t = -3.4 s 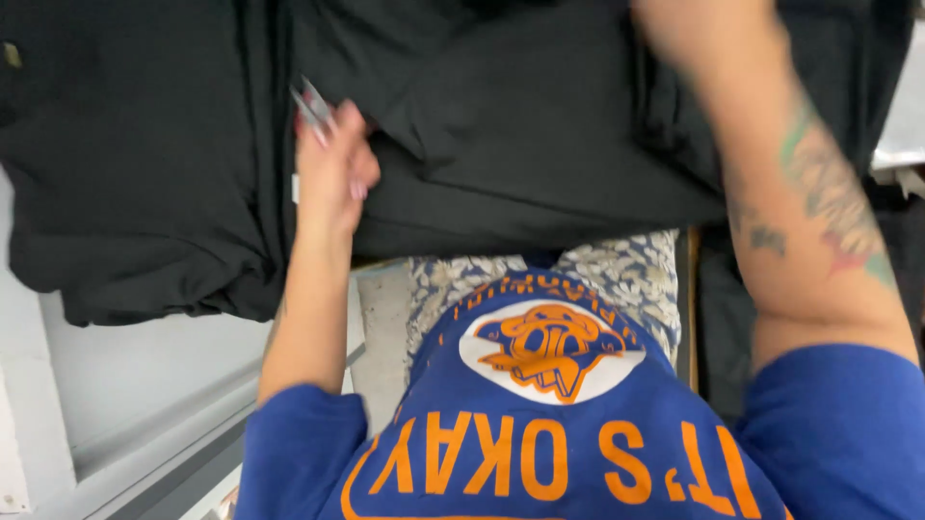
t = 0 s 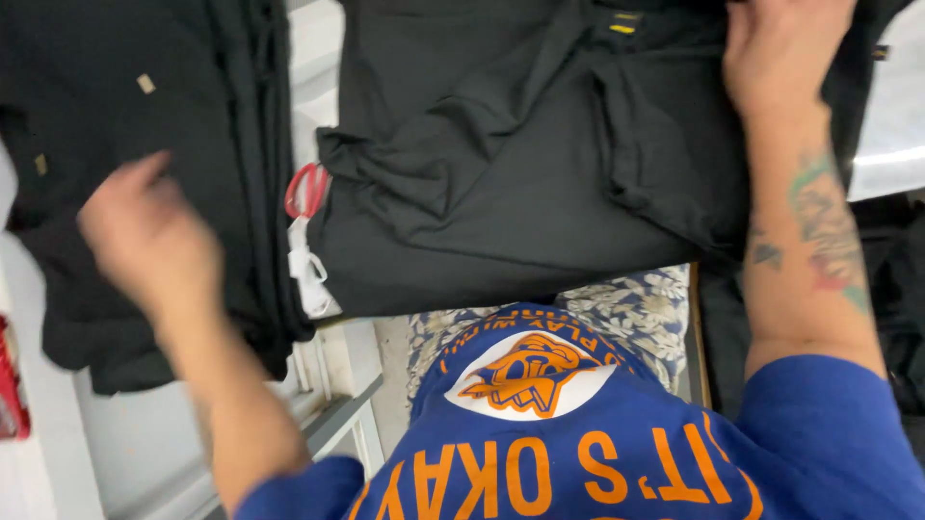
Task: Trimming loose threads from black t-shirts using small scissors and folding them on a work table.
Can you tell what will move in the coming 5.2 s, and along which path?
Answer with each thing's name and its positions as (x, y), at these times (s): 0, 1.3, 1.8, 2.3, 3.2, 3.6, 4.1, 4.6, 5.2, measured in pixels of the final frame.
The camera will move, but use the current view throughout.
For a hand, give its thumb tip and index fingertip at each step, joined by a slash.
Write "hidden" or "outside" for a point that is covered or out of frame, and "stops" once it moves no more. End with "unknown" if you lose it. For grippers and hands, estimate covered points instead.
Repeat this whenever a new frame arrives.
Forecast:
small metal thread snips: hidden (385, 23) outside outside outside (678, 4) (609, 168) (577, 200) (588, 190)
black t-shirt: (556, 159) (583, 138) (610, 133) (647, 149) (650, 159) (644, 171) (610, 177) (606, 170) (592, 173)
left hand: (159, 202)/(162, 167) (381, 35)/(390, 18) outside outside outside/(710, 1) (705, 23)/outside (640, 178)/(638, 170) (602, 198)/(604, 188) (601, 190)/(602, 181)

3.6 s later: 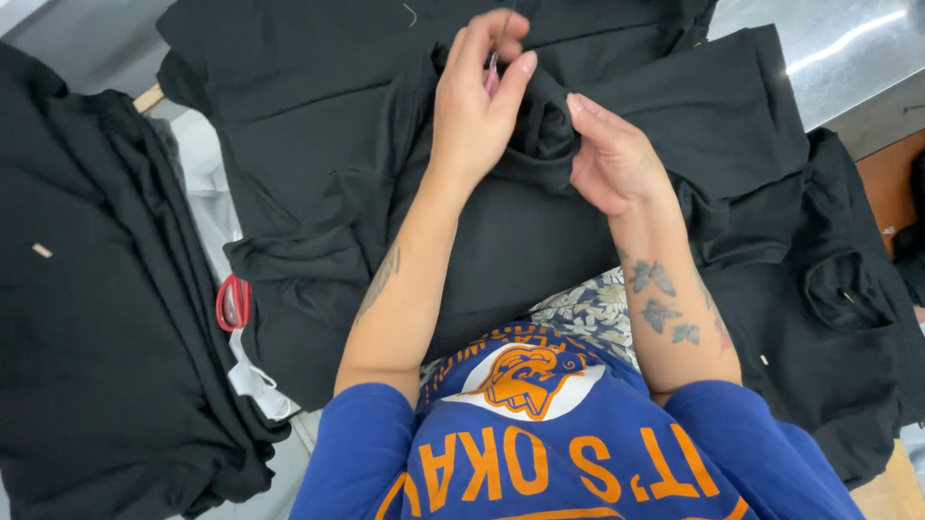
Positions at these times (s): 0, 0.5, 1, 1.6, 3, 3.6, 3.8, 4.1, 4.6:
small metal thread snips: (497, 52) (493, 209) (475, 245) (481, 235) (502, 223) (511, 234) stops
black t-shirt: (528, 202) (505, 209) (501, 201) (490, 207) (495, 195) (499, 199) (502, 195) (499, 197) (496, 202)
left hand: (528, 62)/(526, 37) (524, 211)/(520, 205) (498, 237)/(496, 228) (492, 232)/(491, 224) (507, 235)/(502, 212) (514, 246)/(508, 225) stops
right hand: (570, 107)/(549, 105) (543, 175)/(535, 179) (527, 201)/(519, 201) (517, 208)/(512, 203) (540, 187)/(527, 192) (541, 190)/(531, 199) (538, 192)/(531, 204) (540, 193)/(533, 204) (533, 195)/(532, 205)

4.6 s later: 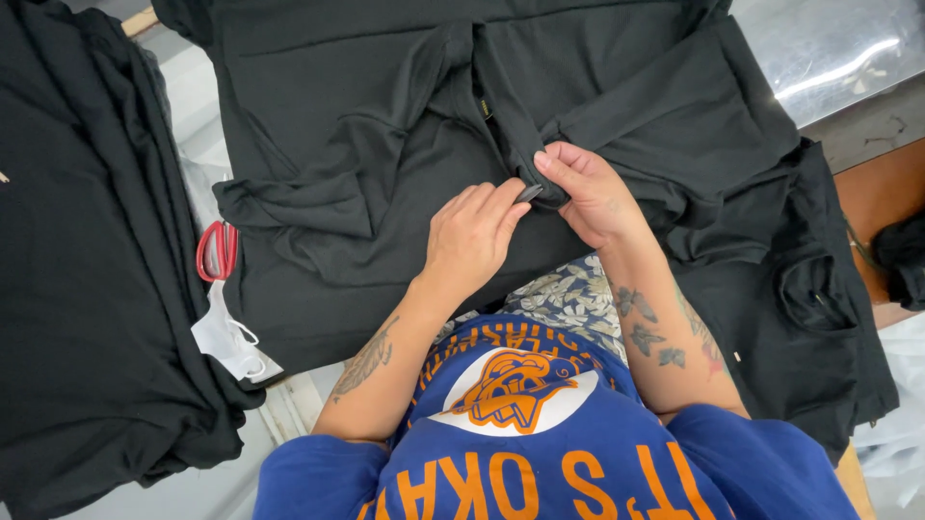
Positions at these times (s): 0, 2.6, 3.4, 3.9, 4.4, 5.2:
small metal thread snips: (526, 194) hidden (341, 171) (454, 239) (454, 269) (678, 122)
black t-shirt: (506, 166) (475, 155) (512, 174) (511, 156) (505, 167) (517, 168)
right hand: (544, 161)/(541, 171) (363, 139)/(359, 72) (502, 144)/(502, 110) (529, 163)/(520, 132) (585, 134)/(594, 109) (834, 132)/(844, 118)

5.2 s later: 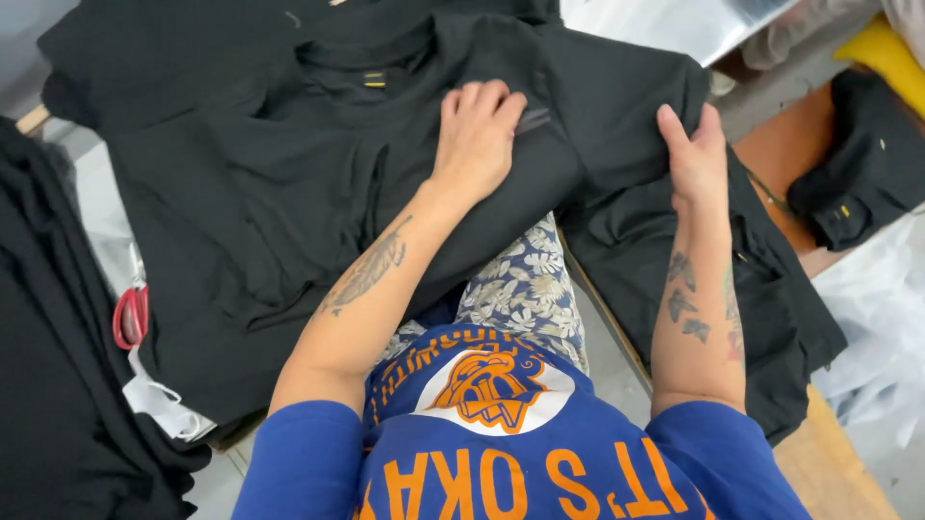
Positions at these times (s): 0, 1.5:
small metal thread snips: (529, 120) (266, 169)
left hand: (503, 124)/(518, 111) (305, 175)/(251, 115)
right hand: (665, 104)/(678, 90) (491, 136)/(490, 100)

